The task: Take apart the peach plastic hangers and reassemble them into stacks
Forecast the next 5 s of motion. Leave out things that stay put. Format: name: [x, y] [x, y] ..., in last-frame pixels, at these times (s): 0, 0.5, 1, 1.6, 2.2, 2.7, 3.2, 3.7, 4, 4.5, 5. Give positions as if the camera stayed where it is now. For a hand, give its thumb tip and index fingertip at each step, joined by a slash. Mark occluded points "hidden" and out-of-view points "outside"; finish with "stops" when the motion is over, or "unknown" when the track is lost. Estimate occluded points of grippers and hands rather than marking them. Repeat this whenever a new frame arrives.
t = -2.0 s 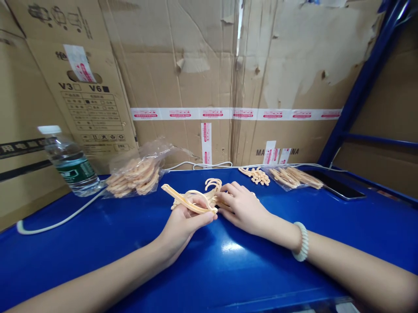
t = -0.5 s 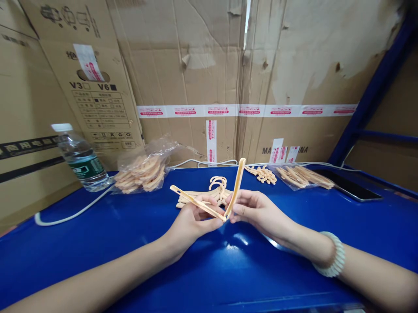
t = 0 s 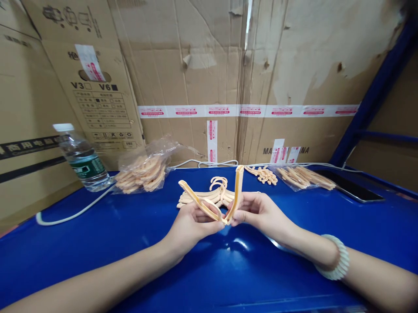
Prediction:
peach plastic hanger half with hook: [204, 206] [205, 206] [200, 199] [206, 199] [207, 215] [207, 210] [208, 207] [210, 203] [207, 191] [206, 184] [205, 185]
peach plastic hanger arm: [237, 196] [237, 193] [247, 202] [243, 202] [242, 216] [240, 208] [236, 206] [237, 204] [230, 190] [228, 187] [227, 184]
stack of peach plastic hangers: [217, 197] [217, 197] [217, 197] [217, 197] [217, 197] [217, 197] [220, 195] [221, 192] [217, 182] [215, 175] [214, 176]
left hand: [227, 225]/[218, 216] [229, 224]/[217, 214] [217, 206]/[209, 200] [190, 190]/[188, 185] [189, 210]/[188, 213] [186, 206]/[189, 211] [208, 219]/[211, 207] [213, 227]/[216, 197] [213, 208]/[212, 188] [212, 196]/[212, 179] [211, 194]/[211, 177]
right hand: [229, 217]/[227, 211] [226, 220]/[235, 216] [248, 205]/[247, 201] [261, 196]/[261, 199] [260, 216]/[261, 213] [256, 208]/[254, 201] [236, 221]/[231, 188] [227, 217]/[234, 189] [223, 201]/[228, 181] unknown

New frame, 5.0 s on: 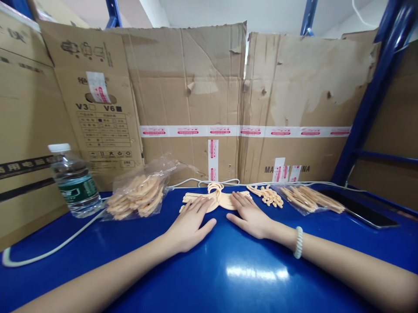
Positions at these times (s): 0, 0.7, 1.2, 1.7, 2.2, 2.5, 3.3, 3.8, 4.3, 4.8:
peach plastic hanger arm: [231, 207] [233, 208] [239, 208] [239, 208] [239, 208] [239, 208] [237, 209] [242, 211] stops
small peach hanger end hook: hidden hidden hidden hidden hidden [269, 189] [261, 193] [274, 197] stops
left hand: [215, 220]/[214, 200] [207, 220]/[212, 216] [206, 219]/[211, 212] [204, 218]/[208, 214] [203, 219]/[207, 214] [202, 219]/[207, 214] [202, 216]/[207, 216] [204, 211]/[206, 211] stops
right hand: [226, 216]/[229, 196] [238, 200]/[233, 195] [275, 184]/[275, 186] [266, 190]/[270, 193] [269, 192]/[270, 194] [268, 188]/[269, 190] [251, 207]/[255, 205] [262, 205]/[262, 204] [263, 201]/[264, 204] [261, 206]/[266, 207]

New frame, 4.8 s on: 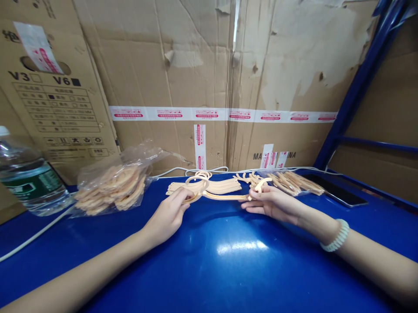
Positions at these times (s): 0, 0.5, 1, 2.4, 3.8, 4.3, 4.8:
peach plastic hanger half with hook: [194, 197] [194, 199] [196, 202] [194, 194] [188, 227] stops
peach plastic hanger arm: [227, 197] [228, 200] [228, 203] [232, 191] [234, 222] stops
small peach hanger end hook: [260, 184] [258, 186] [259, 188] [280, 186] [279, 221] stops
left hand: [187, 203]/[193, 202] [187, 204]/[195, 202] [189, 205]/[197, 205] [189, 196]/[194, 196] [170, 219]/[175, 214] stops
right hand: [247, 194]/[252, 194] [245, 197]/[252, 197] [243, 201]/[252, 201] [276, 184]/[268, 184] [331, 190]/[327, 180] [325, 184]/[328, 179] unknown

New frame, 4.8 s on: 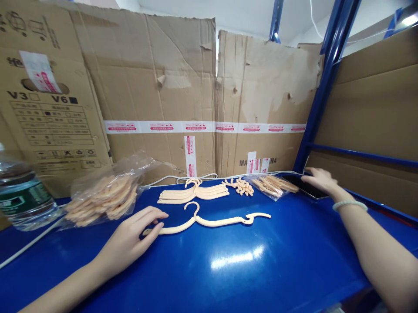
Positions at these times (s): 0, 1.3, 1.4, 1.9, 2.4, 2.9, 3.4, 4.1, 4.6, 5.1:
peach plastic hanger arm: [219, 222] [214, 220] stops
left hand: [162, 223]/[167, 219] [164, 229]/[170, 230] [163, 228]/[169, 230] [161, 226]/[167, 223] [158, 221]/[164, 223] [155, 222]/[152, 235] [160, 225]/[159, 231] [160, 224]/[163, 230] [161, 225]/[165, 230] [161, 228]/[167, 232]

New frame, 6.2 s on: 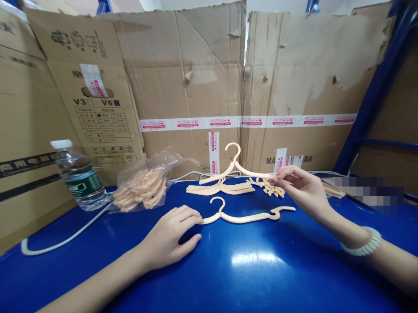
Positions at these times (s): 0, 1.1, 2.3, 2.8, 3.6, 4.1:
peach plastic hanger: [234, 163] [216, 196] [215, 195] [213, 195] [213, 197] [215, 200]
small peach hanger end hook: hidden hidden hidden [276, 183] [272, 191] [273, 188]
left hand: [197, 235]/[206, 226] [194, 218]/[204, 216] [194, 217]/[204, 215] [193, 214]/[199, 216] stops
right hand: [276, 181]/[281, 182] [274, 188]/[272, 184] [275, 184]/[270, 185] [276, 176]/[273, 178] [262, 201]/[264, 197] [265, 199]/[266, 201]

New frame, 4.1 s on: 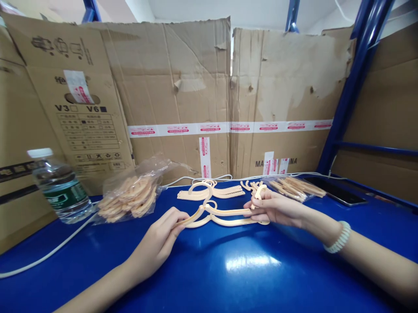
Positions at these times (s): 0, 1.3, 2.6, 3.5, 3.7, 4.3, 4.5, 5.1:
peach plastic hanger half with hook: [198, 223] [198, 223] [198, 223] [197, 234] [197, 235] [200, 231] stops
peach plastic hanger arm: [234, 223] [234, 223] [234, 223] [233, 232] [234, 232] [239, 228] stops
peach plastic hanger: [205, 205] [205, 198] [209, 218] [211, 221] [212, 222] [215, 220] stops
small peach hanger end hook: [259, 191] [260, 188] [267, 217] [264, 216] [264, 216] [271, 212] stops
left hand: [182, 223]/[190, 224] [186, 227]/[193, 218] [182, 231]/[185, 231] [188, 235]/[193, 231] [188, 235]/[193, 232] [186, 230]/[195, 226] [186, 229]/[194, 226] [182, 228]/[184, 231]
right hand: [252, 202]/[254, 203] [249, 198]/[251, 198] [267, 222]/[270, 220] [254, 228]/[248, 223] [255, 228]/[248, 222] [271, 226]/[260, 214] stops

